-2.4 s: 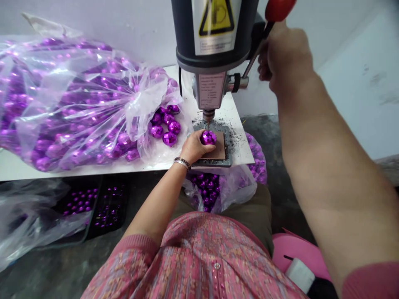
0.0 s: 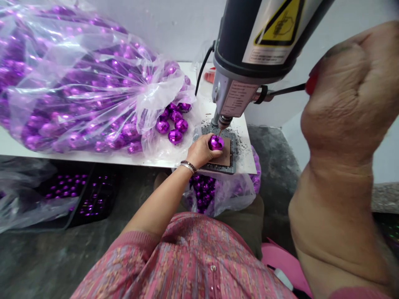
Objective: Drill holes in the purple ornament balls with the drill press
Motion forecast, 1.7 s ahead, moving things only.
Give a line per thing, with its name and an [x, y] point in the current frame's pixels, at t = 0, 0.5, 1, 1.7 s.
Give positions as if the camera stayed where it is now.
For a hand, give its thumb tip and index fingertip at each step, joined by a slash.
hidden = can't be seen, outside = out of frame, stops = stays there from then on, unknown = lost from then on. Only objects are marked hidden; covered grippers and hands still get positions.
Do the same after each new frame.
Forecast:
drill press feed lever with red knob: [296, 88] [290, 97] [281, 104] [278, 110]
right hand: [354, 37]/[318, 72] [327, 74]/[303, 84] [319, 96]/[297, 99] [299, 113]/[287, 112]

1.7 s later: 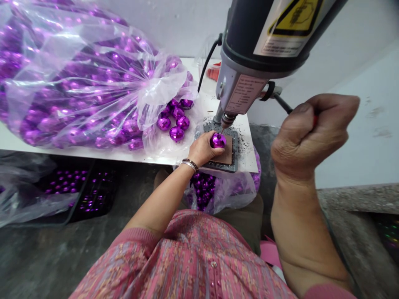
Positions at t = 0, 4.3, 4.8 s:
purple ornament ball: [176, 134] [204, 139] [212, 140]
left hand: [223, 149]/[219, 140] [209, 143]/[208, 137] [217, 144]/[216, 139]

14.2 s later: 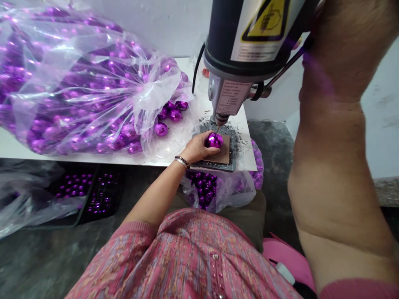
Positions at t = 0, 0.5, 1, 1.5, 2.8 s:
drill press feed lever with red knob: hidden [281, 94] [276, 103] [274, 106] [270, 112]

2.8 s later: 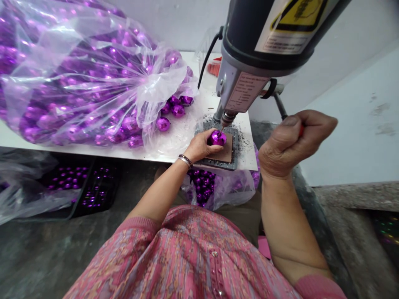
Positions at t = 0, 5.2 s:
purple ornament ball: [163, 125] [220, 139]

